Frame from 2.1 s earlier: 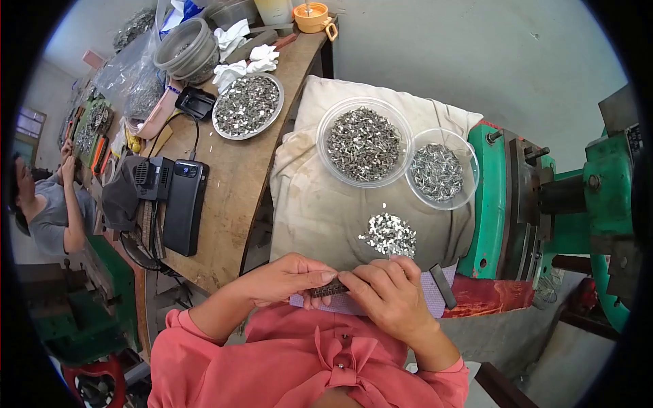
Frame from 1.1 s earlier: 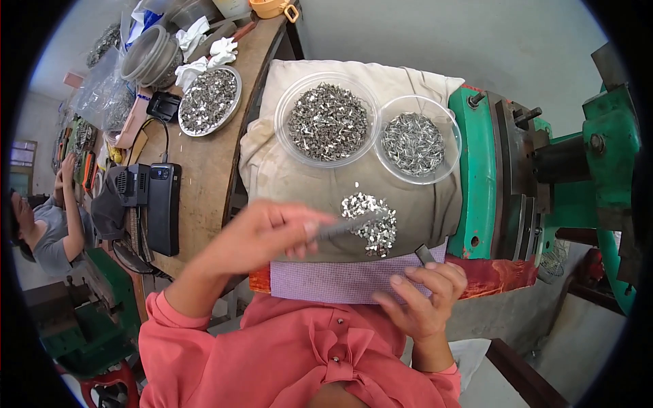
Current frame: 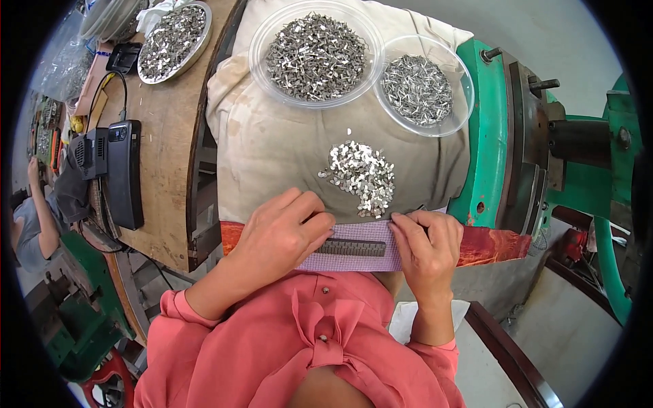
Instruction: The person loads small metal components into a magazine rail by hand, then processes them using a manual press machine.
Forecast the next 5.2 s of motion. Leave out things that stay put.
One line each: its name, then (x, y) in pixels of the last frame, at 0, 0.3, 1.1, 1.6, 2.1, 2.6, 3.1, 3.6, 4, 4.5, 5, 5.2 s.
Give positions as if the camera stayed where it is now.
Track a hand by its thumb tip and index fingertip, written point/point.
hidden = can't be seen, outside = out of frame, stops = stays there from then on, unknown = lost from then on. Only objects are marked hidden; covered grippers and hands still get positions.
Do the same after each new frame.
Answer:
dark slotted metal magazine rail: (348, 248) (348, 248) (348, 248) (348, 239) (349, 226) stops
left hand: (323, 232)/(323, 226) (322, 227)/(326, 222) (321, 247)/(317, 236) (318, 248)/(317, 233) (304, 238)/(296, 219) (297, 216)/(291, 210) (320, 191)/(315, 185) (307, 193)/(303, 188) (343, 173)/(339, 166) (330, 157)/(353, 132) (303, 222)/(322, 203) (286, 219)/(301, 203)
right hand: (393, 229)/(397, 220) (394, 217)/(397, 209) (395, 234)/(400, 224) (367, 252)/(373, 236) (363, 223)/(364, 203) (354, 212)/(349, 199) (360, 209)/(361, 199) (343, 201)/(341, 189) (334, 202)/(337, 188) (349, 198)/(352, 188) (356, 203)/(355, 192) (356, 204)/(352, 193)

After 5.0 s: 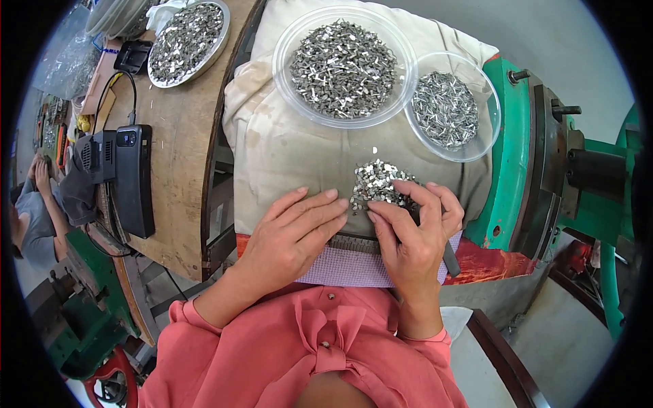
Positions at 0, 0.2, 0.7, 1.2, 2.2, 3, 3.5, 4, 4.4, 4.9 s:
left hand: (320, 236)/(342, 218) (303, 233)/(321, 219) (331, 219)/(337, 202) (332, 220)/(334, 210) (317, 234)/(317, 224) (319, 229)/(317, 224) (329, 226)/(328, 217) (339, 250)/(336, 242) (335, 253)/(331, 238) (341, 255)/(338, 239)
right hand: (375, 219)/(375, 209) (375, 220)/(372, 211) (361, 222)/(359, 214) (371, 239)/(372, 234) (372, 228)/(373, 223) (363, 254)/(362, 253) (371, 231)/(375, 225) (371, 230)/(372, 222) (358, 251)/(355, 243) (368, 216)/(366, 211)

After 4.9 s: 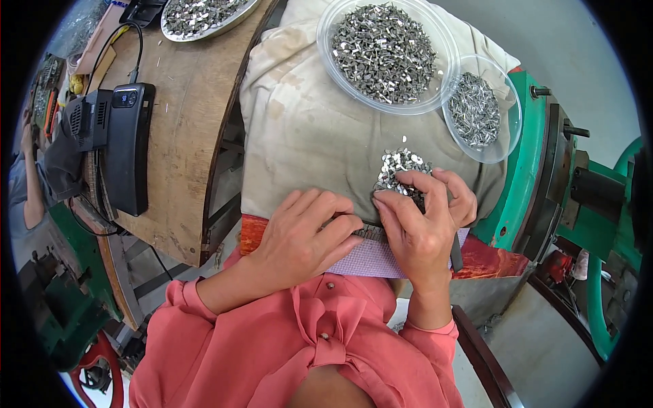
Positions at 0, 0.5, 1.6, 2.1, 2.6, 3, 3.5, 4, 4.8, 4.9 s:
left hand: (352, 243)/(354, 227) (357, 240)/(357, 229) (352, 243)/(354, 231) (350, 239)/(352, 230) (356, 239)/(358, 230) (356, 244)/(356, 228) (359, 238)/(359, 230) (359, 245)/(358, 231) (361, 243)/(367, 233) (356, 243)/(362, 228)
right hand: (383, 205)/(384, 200) (386, 234)/(392, 230) (386, 228)/(393, 225) (392, 217)/(393, 209) (386, 211)/(389, 207) (386, 217)/(391, 215) (391, 237)/(395, 231) (380, 199)/(385, 194) (407, 237)/(413, 235) (398, 242)/(404, 240)

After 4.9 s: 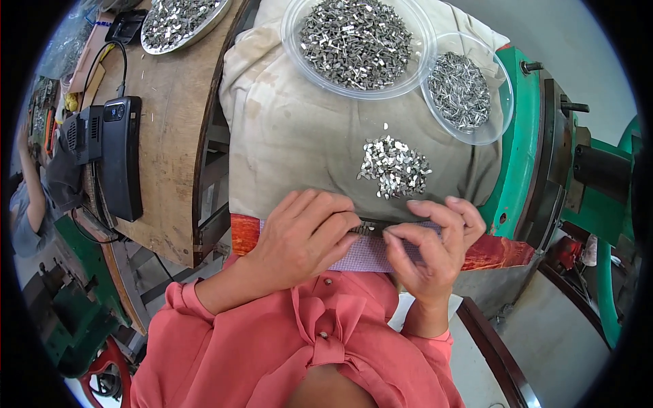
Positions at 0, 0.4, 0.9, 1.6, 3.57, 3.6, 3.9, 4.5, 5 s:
dark slotted metal magazine rail: (363, 226) (362, 226) (365, 226) (361, 226) (359, 231) (359, 231) (361, 228) (364, 230) (378, 231)
left hand: (347, 238)/(351, 222) (343, 238)/(345, 222) (352, 234)/(352, 226) (352, 179)/(350, 171) (337, 241)/(338, 226) (337, 240)/(337, 226) (341, 237)/(340, 229) (347, 241)/(347, 230) (366, 239)/(367, 230)
right hand: (390, 234)/(396, 232) (371, 235)/(377, 233) (375, 235)/(380, 234) (381, 207)/(383, 201) (382, 216)/(387, 213) (383, 219)/(388, 216) (375, 241)/(378, 235) (387, 205)/(391, 200) (386, 205)/(389, 201)

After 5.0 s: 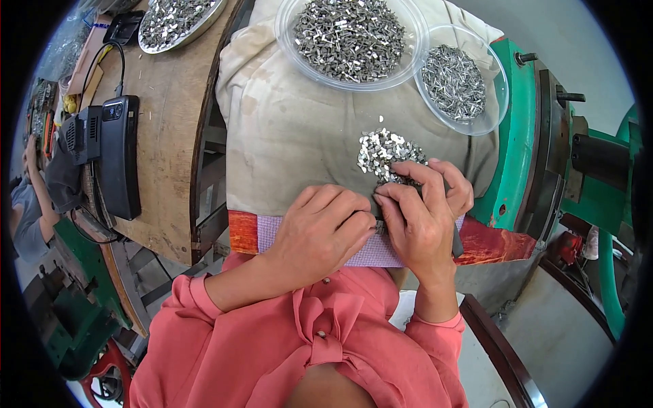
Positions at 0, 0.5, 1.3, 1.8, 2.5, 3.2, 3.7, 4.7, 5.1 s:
right hand: (385, 199)/(387, 195) (386, 236)/(390, 231) (387, 198)/(392, 194) (390, 231)/(395, 223) (387, 192)/(392, 188) (400, 231)/(408, 229) (394, 234)/(400, 227) (402, 223)/(407, 219) (384, 230)/(384, 225)

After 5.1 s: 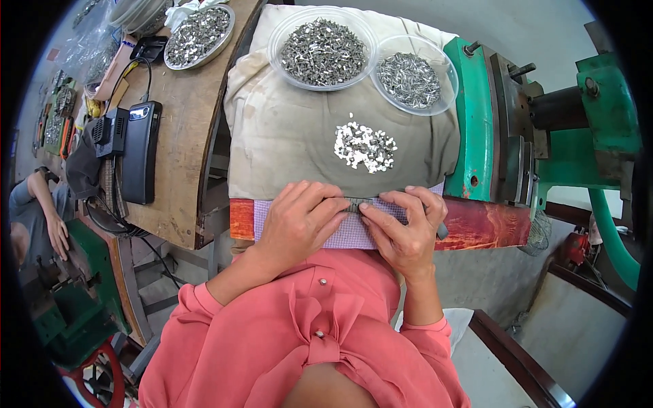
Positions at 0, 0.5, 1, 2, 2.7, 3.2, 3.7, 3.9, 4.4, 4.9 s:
dark slotted metal magazine rail: (355, 205) (357, 206) (354, 206) (343, 201) (344, 196) stops
pinch of thin metal pins: hidden hidden hidden hidden hidden hidden (385, 82) (386, 81) (416, 70) (401, 63)
left hand: (341, 219)/(341, 205) (336, 213)/(337, 207) (334, 219)/(337, 202) (313, 215)/(315, 186) (312, 191)/(316, 177) (306, 176)/(309, 166) (308, 178)/(312, 165) (297, 141)/(304, 126) (406, 79)/(410, 59) (393, 59)/(395, 59)
right hand: (368, 219)/(366, 210) (384, 210)/(387, 197) (380, 212)/(387, 196) (377, 225)/(384, 205) (426, 128)/(430, 112) (389, 84)/(390, 70) (389, 83)/(389, 78) (393, 83)/(394, 80) (422, 69)/(416, 71) (410, 56)/(399, 61)

